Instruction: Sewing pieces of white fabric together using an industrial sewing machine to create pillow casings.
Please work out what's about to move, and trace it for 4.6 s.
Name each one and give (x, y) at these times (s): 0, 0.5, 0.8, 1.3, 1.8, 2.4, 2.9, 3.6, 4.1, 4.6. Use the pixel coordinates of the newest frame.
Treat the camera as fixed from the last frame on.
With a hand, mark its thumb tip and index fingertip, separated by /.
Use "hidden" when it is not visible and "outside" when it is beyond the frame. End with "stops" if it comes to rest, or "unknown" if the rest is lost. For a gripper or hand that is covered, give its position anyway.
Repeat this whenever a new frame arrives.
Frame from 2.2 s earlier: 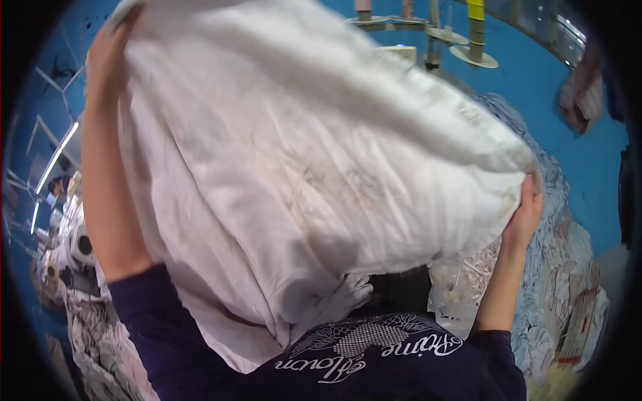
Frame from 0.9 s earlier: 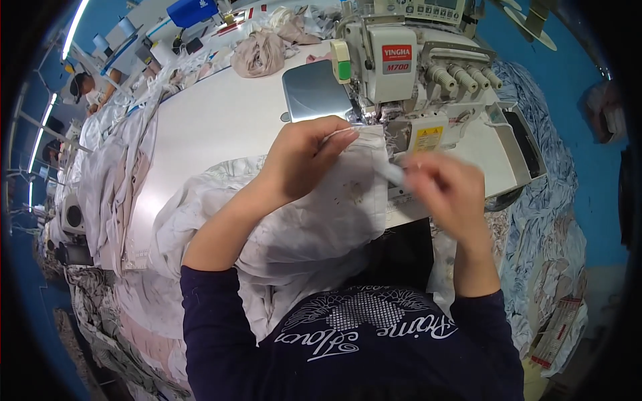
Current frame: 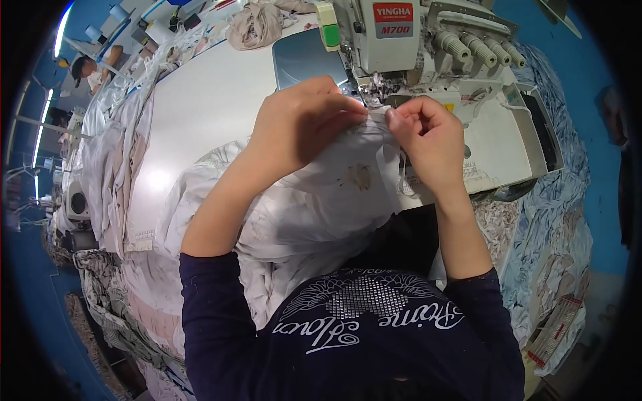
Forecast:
large white fabric casing: (291, 206) (294, 205) (284, 214) (293, 213) (301, 204) (302, 189) (279, 176) (270, 144) (255, 117) (241, 116)
left hand: (353, 119)/(354, 114) (356, 125)/(357, 108) (365, 167)/(384, 147) (342, 163)/(360, 152) (335, 135)/(352, 122) (234, 240)/(227, 234) (153, 206)/(139, 195) (72, 89)/(68, 73) unknown
right hand: (389, 115)/(396, 121) (408, 164)/(414, 134) (400, 221)/(402, 203) (387, 163)/(380, 171) (379, 156)/(377, 162) (379, 151)/(374, 160) (379, 152)/(384, 169) (379, 155)/(388, 167) (377, 157)/(381, 167) (378, 157)/(382, 170)

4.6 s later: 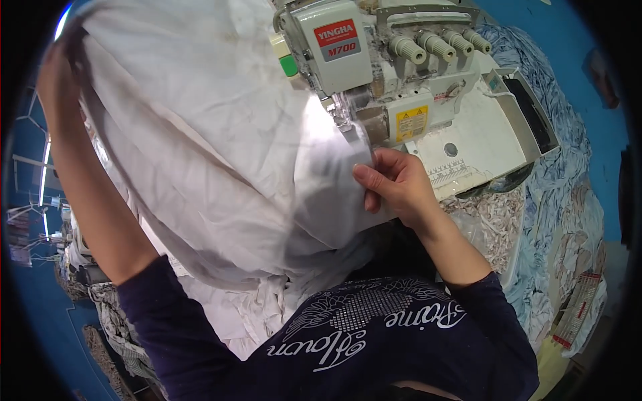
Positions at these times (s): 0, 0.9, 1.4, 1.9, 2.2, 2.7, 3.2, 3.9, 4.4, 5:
large white fabric casing: (226, 150) (240, 167) (230, 146) (284, 189) (256, 186) (228, 173) (218, 169) (257, 193) (244, 186) (268, 195)

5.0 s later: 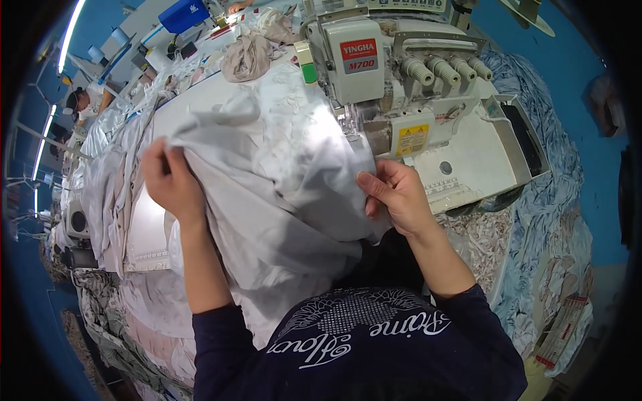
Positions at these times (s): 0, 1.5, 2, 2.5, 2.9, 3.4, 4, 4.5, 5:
large white fabric casing: (271, 195) (232, 141) (238, 161) (258, 171) (265, 167) (260, 159) (226, 148) (225, 154) (226, 156)
right hand: (361, 177)/(362, 183) (360, 180)/(372, 190) (361, 177)/(370, 192) (360, 179)/(369, 189) (359, 180)/(369, 188) (359, 174)/(366, 185) (365, 188)/(367, 189) (369, 184)/(377, 155) (378, 186)/(373, 178)

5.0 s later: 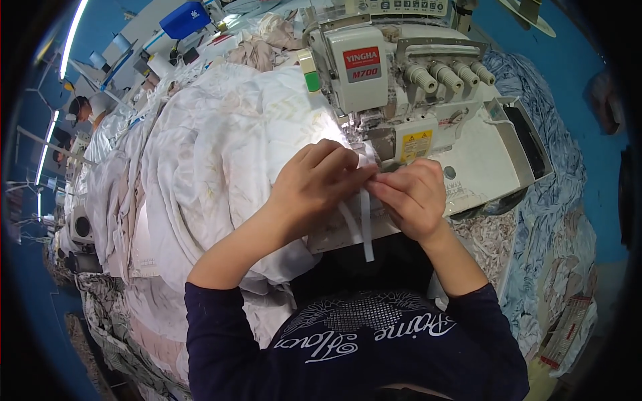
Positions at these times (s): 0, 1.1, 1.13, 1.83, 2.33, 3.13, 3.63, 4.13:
large white fabric casing: (231, 165) (235, 162) (235, 161) (218, 166) (209, 175) (234, 178) stops
left hand: (336, 190)/(363, 170) (329, 195)/(352, 173) (327, 194)/(351, 173) (304, 146)/(310, 128) (292, 151)/(297, 137) (319, 188)/(345, 168) (321, 174)/(341, 147) (316, 163)/(338, 144)
right hand: (381, 193)/(376, 185) (381, 189)/(382, 189) (381, 189)/(381, 187) (309, 252)/(306, 240) (318, 241)/(318, 224) (369, 206)/(367, 204) (371, 193)/(372, 202) (369, 193)/(371, 198)

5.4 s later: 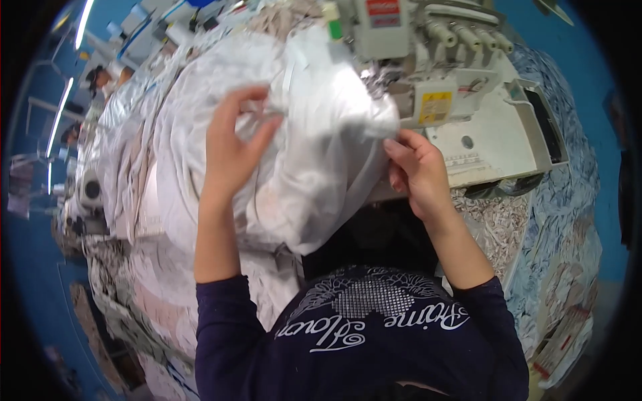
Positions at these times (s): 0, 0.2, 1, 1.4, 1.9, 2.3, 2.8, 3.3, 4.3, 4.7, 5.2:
large white fabric casing: (271, 145) (260, 158) (195, 256) (157, 284) (290, 336) (289, 185) (254, 179) (280, 175) (293, 175) (295, 163) (281, 139)
left hand: (277, 124)/(269, 99) (305, 257)/(306, 244) (105, 299)/(106, 280) unknown
right hand: (384, 152)/(378, 150) (347, 230)/(342, 219) unknown

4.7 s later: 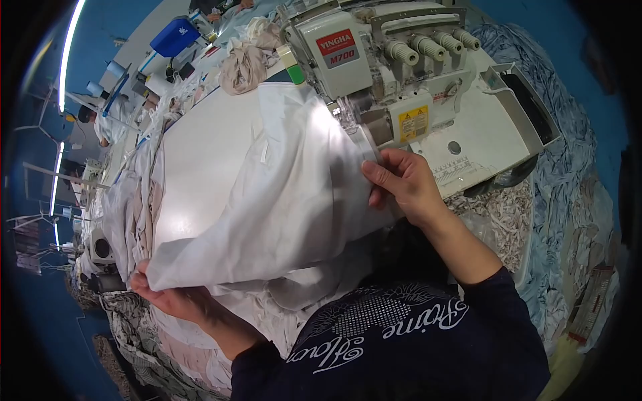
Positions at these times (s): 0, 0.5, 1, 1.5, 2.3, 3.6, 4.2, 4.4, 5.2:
large white fabric casing: (286, 211) (268, 192) (255, 174) (263, 166) (272, 174) (260, 174) (248, 162) (240, 166) (272, 177)
left hand: (159, 271)/(149, 272) (102, 214)/(91, 212) (64, 143)/(59, 151) (124, 130)/(131, 124) (144, 112)/(140, 113) (136, 106)/(128, 104) (127, 21)/(121, 26) (126, 40)/(119, 43) (164, 114)/(159, 113)

